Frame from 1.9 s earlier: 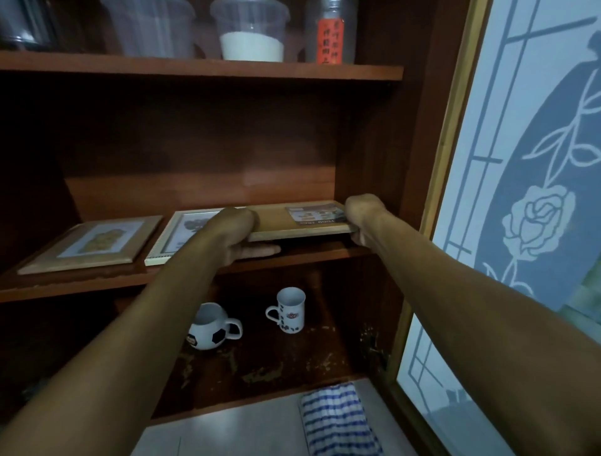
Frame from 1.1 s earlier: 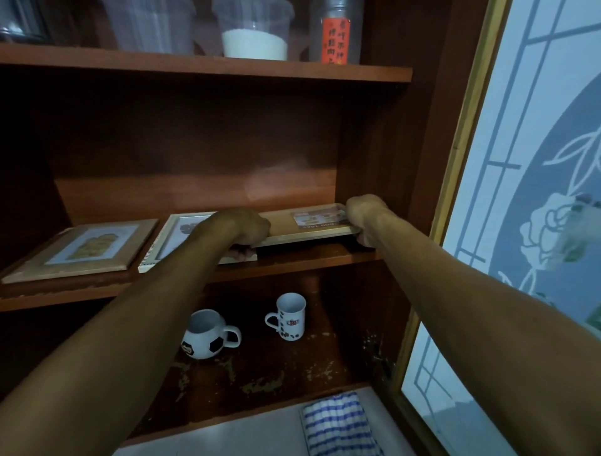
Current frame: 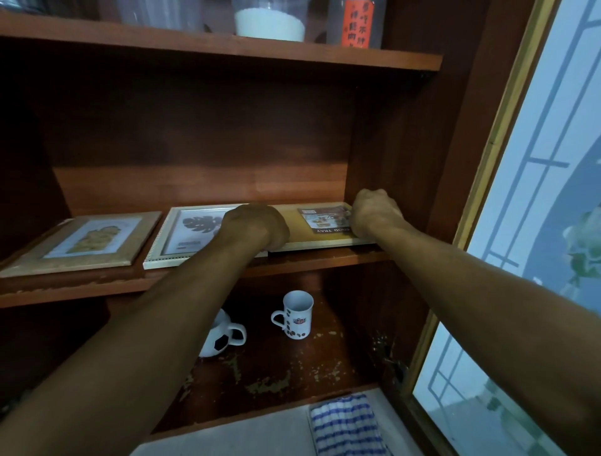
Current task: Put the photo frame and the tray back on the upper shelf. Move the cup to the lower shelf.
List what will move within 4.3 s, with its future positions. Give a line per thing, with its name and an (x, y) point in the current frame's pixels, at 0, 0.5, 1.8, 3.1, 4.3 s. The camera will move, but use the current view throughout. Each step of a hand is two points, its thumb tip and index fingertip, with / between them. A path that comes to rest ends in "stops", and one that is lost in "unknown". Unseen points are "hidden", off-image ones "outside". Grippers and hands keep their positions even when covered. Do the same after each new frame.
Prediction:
left hand: (270, 235)/(265, 241) (273, 247)/(269, 239) (275, 239)/(264, 236) (250, 385)/(247, 326) (233, 339)/(224, 307)
right hand: (354, 215)/(362, 202) (356, 213)/(360, 202) (347, 242)/(349, 222) (280, 381)/(287, 314) (279, 322)/(285, 286)

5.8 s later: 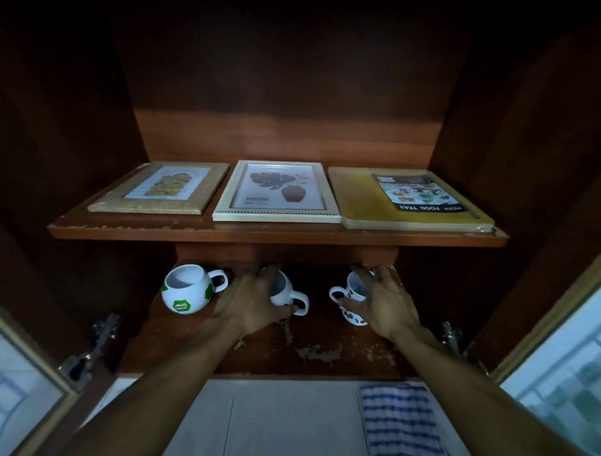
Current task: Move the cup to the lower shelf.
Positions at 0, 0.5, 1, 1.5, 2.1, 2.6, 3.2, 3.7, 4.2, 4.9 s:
round white mug with black soccer patches: (277, 291) (269, 334) (237, 407) outside outside hidden hidden hidden hidden outside
tall white mug with coffee bean print: (356, 298) (362, 349) (367, 454) outside hidden hidden hidden hidden hidden outside
left hand: (295, 308)/(277, 269) (289, 358)/(272, 295) (259, 448)/(240, 350) outside unknown
right hand: (338, 296)/(351, 262) (338, 348)/(356, 300) (330, 453)/(361, 372) outside unknown

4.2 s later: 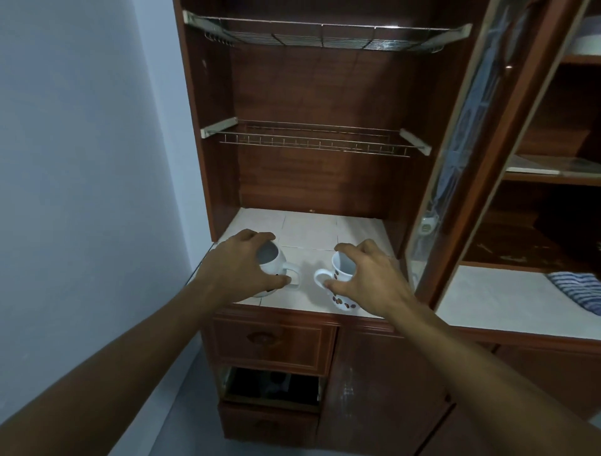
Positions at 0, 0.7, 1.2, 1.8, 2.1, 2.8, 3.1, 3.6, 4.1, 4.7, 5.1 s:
round white mug with black soccer patches: (269, 266) (248, 242) (254, 229) (255, 220) (260, 217) (262, 220) (262, 221) (255, 219) stops
tall white mug with coffee bean print: (344, 280) (310, 258) (301, 237) (297, 224) (297, 222) stops
left hand: (291, 277)/(273, 233) (262, 250)/(252, 218) (267, 236)/(257, 212) (264, 227)/(256, 206) (270, 223)/(261, 205) (271, 226)/(262, 208) (271, 227)/(263, 209) (267, 224)/(267, 205) (272, 219)/(273, 194) (273, 233)/(274, 206) (267, 240)/(269, 212)
right hand: (321, 278)/(335, 246) (291, 255)/(306, 233) (284, 232)/(299, 217) (285, 219)/(298, 206) (284, 217)/(298, 207) (287, 216)/(301, 207) (287, 217)/(301, 207) (284, 212)/(299, 195) (286, 218)/(301, 195) (294, 241)/(304, 212) (292, 248)/(302, 218)

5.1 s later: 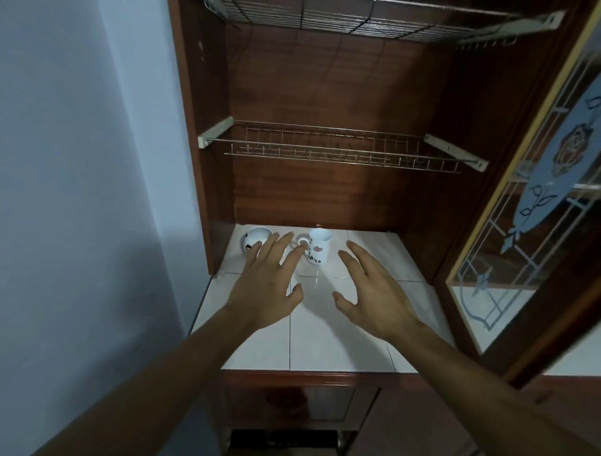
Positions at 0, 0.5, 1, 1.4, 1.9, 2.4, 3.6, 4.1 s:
left hand: (301, 289)/(299, 249) (319, 332)/(314, 285) (401, 422)/(390, 358) outside/(447, 402) outside outside outside/(592, 273) (563, 280)/(540, 251)
right hand: (335, 297)/(343, 255) (364, 339)/(372, 287) (462, 419)/(459, 343) outside/(544, 385) outside outside outside (585, 282)/(579, 246)

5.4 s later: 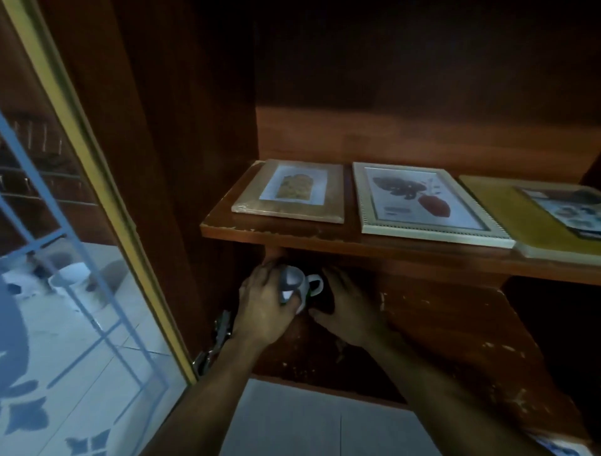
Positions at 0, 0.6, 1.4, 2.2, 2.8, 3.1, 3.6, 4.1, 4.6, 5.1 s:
round white mug with green patches: (293, 288) (293, 288) (297, 289) (302, 328) (309, 388) (325, 445) outside outside outside hidden
left hand: (296, 294)/(283, 269) (297, 271)/(284, 259) (299, 274)/(289, 262) (303, 318)/(293, 285) (307, 394)/(305, 342) outside/(321, 391) outside outside unknown
right hand: (308, 309)/(323, 266) (289, 322)/(297, 260) (288, 320)/(296, 265) (286, 378)/(305, 305) outside/(309, 365) outside/(324, 432) outside outside unknown

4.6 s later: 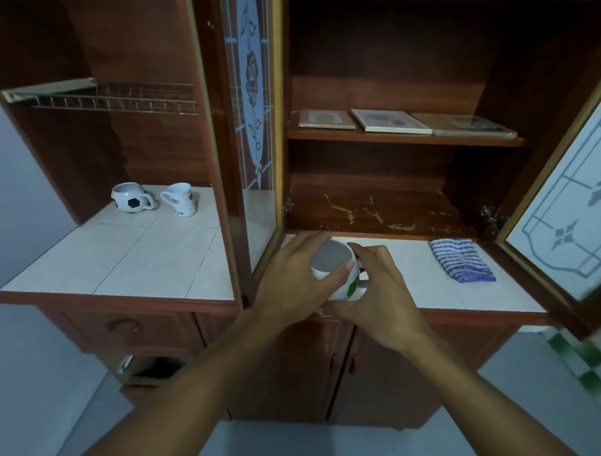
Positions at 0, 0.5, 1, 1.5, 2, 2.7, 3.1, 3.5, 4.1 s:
round white mug with green patches: (335, 269) (242, 298) (133, 294) (113, 262) (112, 233) (165, 211) (182, 200) (206, 193) (230, 197)
left hand: (349, 260)/(330, 233) (252, 293)/(253, 249) (132, 287)/(152, 247) (114, 251)/(134, 225) (114, 226)/(132, 203) (168, 205)/(177, 190) (185, 195)/(193, 183) (211, 189)/(217, 179) (233, 190)/(237, 185)
right hand: (312, 304)/(337, 248) (209, 347)/(247, 267) (91, 344)/(142, 267) (80, 304)/(115, 238) (76, 262)/(117, 214) (141, 233)/(172, 198) (156, 216)/(194, 194) (185, 206)/(213, 186) (215, 209)/(233, 194)

